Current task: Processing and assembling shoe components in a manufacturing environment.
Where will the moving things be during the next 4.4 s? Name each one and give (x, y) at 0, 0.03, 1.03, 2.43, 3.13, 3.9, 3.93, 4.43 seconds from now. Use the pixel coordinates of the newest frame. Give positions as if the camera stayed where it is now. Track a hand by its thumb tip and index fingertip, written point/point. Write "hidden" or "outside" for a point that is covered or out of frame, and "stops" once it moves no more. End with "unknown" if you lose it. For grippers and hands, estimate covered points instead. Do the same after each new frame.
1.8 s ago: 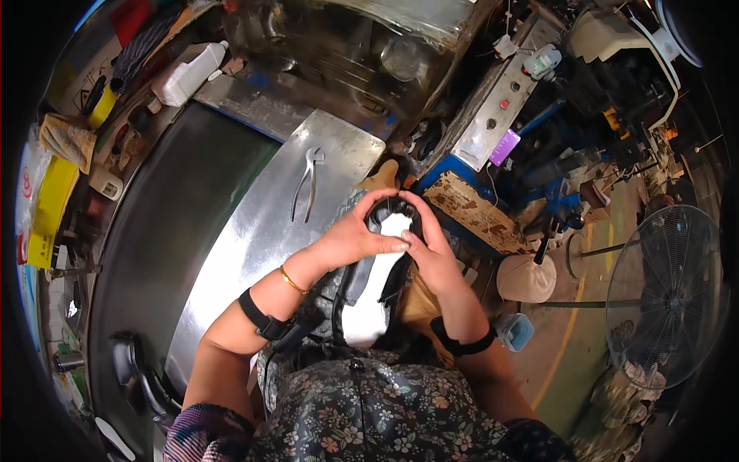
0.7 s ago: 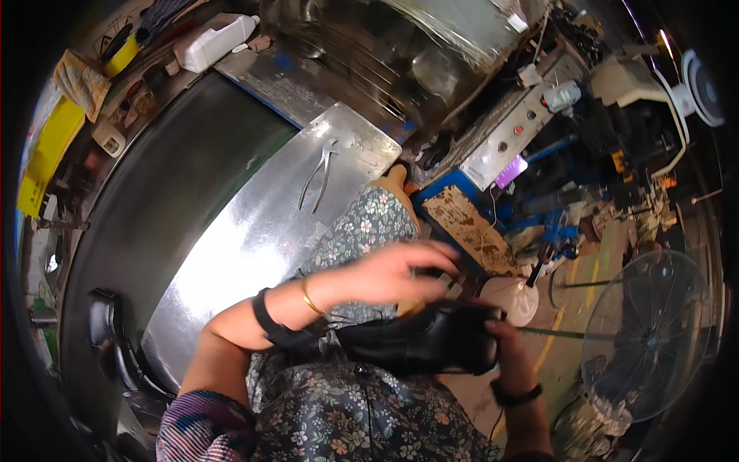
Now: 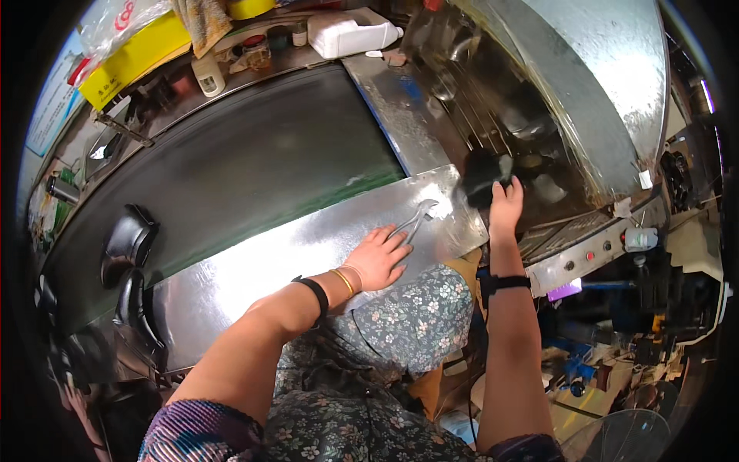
black leather shoe on a last: (485, 177) (488, 172) (492, 144) stops
black leather shoe on a last: (139, 318) (139, 318) (139, 318) (418, 349) (440, 355) (429, 357) (428, 358) (423, 348)
left hand: (401, 266)/(408, 245) (401, 266)/(409, 245) (170, 266)/(156, 246) (443, 348)/(465, 281) (472, 341)/(497, 299) (457, 344)/(473, 308) (456, 343)/(474, 307) (458, 328)/(473, 296)

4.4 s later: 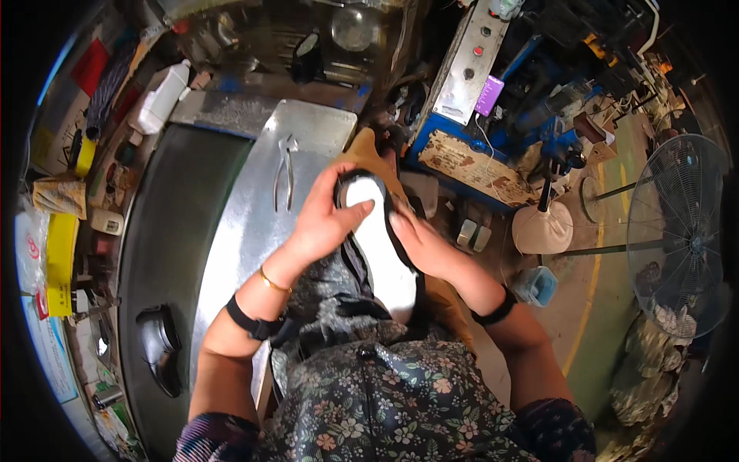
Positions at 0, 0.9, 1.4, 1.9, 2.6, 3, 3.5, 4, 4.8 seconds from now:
black leather shoe on a last: (376, 245) (359, 232) (363, 254) (369, 253) (261, 268) (200, 156) (272, 63) stops
black leather shoe on a last: (159, 344) (159, 344) (159, 344) (159, 344) (159, 344) (159, 344) (159, 344) (169, 312) (187, 268)
left hand: (364, 202)/(351, 167) (324, 238)/(318, 221) (346, 173)/(365, 170) (372, 195)/(375, 173) (258, 223)/(266, 230) (175, 143)/(164, 128) (270, 72)/(244, 65) (151, 305)/(135, 316) (188, 316)/(199, 300)
right hand: (387, 229)/(390, 202) (364, 242)/(383, 206) (403, 217)/(391, 197) (383, 180)/(362, 171) (290, 333)/(268, 319) (328, 205)/(320, 200) (332, 220)/(321, 210) (331, 204)/(324, 202) (329, 210)/(321, 186)

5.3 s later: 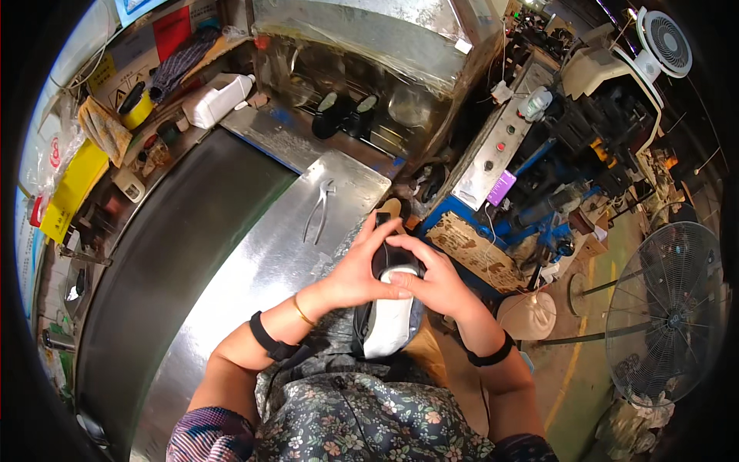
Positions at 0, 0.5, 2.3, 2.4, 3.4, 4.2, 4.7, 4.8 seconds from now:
black leather shoe on a last: (388, 295) (392, 291) (381, 278) (380, 278) (383, 295) (383, 287) (384, 294) (397, 318)
left hand: (403, 294)/(390, 216) (400, 274)/(392, 223) (377, 262)/(364, 231) (372, 266)/(361, 236) (401, 244)/(409, 230) (400, 262)/(402, 223) (408, 266)/(412, 227) (431, 311)/(446, 265)
right hand: (396, 275)/(398, 232) (393, 261)/(399, 228) (389, 279)/(405, 249) (389, 281)/(406, 252) (411, 234)/(398, 232) (406, 287)/(414, 248) (381, 340)/(392, 304) (446, 305)/(427, 287)

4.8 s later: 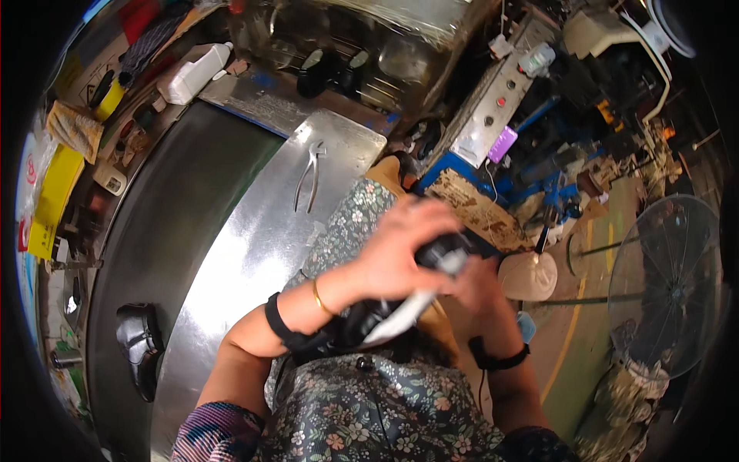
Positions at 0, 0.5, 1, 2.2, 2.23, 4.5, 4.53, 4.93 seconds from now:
black leather shoe on a last: (406, 295) (406, 300) (370, 108) (370, 91) stops
black leather shoe with strap: (140, 345) (140, 345) (140, 345) (147, 324) (146, 319) (392, 274) (392, 272) (399, 260)
left hand: (442, 282)/(457, 230) (329, 205)/(322, 182) (327, 211)/(319, 185) (146, 348)/(134, 357) (151, 348)/(134, 356) (394, 233)/(379, 193) (393, 235)/(378, 195) (398, 223)/(383, 187)
right hand: (457, 274)/(433, 253) (482, 285)/(463, 274) (367, 113)/(393, 97) (324, 270)/(320, 263) (324, 270)/(320, 262) (421, 236)/(398, 234) (413, 238)/(392, 235) (411, 235)/(419, 223)

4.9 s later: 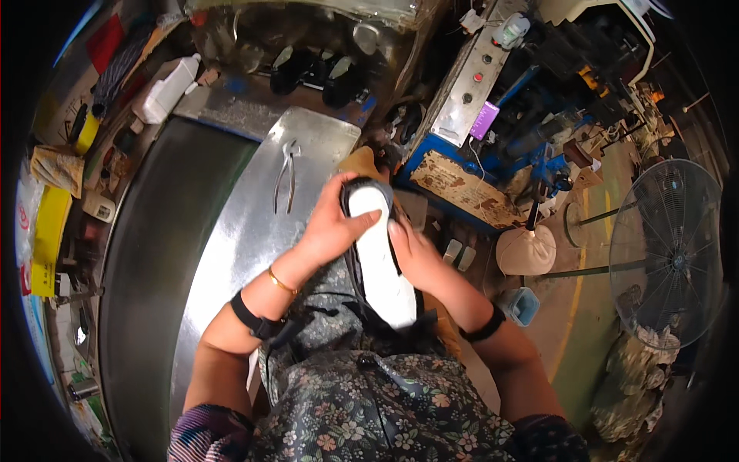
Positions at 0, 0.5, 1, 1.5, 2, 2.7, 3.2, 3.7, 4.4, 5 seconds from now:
black leather shoe with strap: (380, 254) (345, 253) (357, 259) (361, 266) (358, 263) (216, 251) (239, 75) (266, 55) stops
left hand: (374, 216)/(357, 181) (327, 219)/(312, 204) (309, 205)/(323, 196) (369, 197)/(378, 187) (368, 200)/(368, 184) (177, 221)/(179, 204) (242, 79)/(223, 72) (253, 163)/(256, 157) (287, 258)/(289, 250) (288, 261)/(289, 249)
right hand: (390, 226)/(400, 212) (351, 251)/(376, 213) (365, 269)/(386, 228) (373, 197)/(356, 188) (376, 204)/(366, 179) (320, 212)/(316, 206) (319, 236)/(310, 221) (311, 231)/(306, 214) (308, 270)/(306, 253) (303, 306)/(300, 288)

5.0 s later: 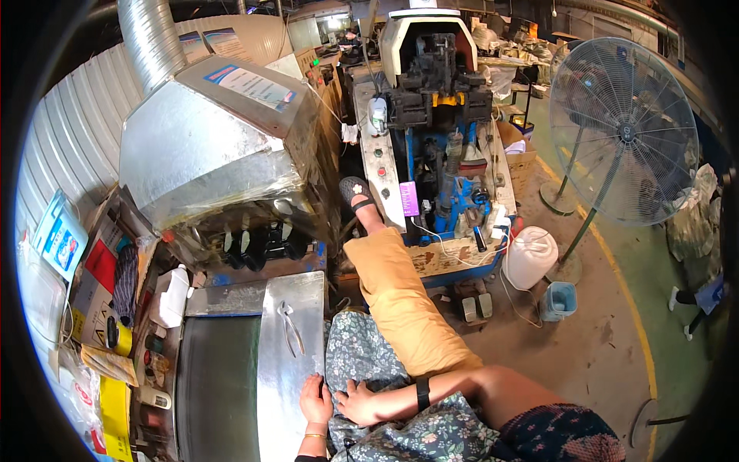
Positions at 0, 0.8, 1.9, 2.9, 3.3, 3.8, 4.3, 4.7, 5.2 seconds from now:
left hand: (324, 387)/(321, 379) (330, 391)/(323, 378) (332, 395)/(324, 378) (335, 395)/(325, 378) (335, 394)/(325, 378) (334, 393)/(326, 378) (335, 393)/(325, 377) (335, 394)/(325, 376) (315, 412)/(300, 398)
right hand: (352, 414)/(344, 402) (464, 242)/(485, 222) (478, 236)/(488, 234) (479, 234)/(489, 234) (481, 236)/(489, 236) (482, 235)/(489, 235) (481, 233)/(489, 235) (485, 230)/(492, 232) (498, 212)/(501, 212)

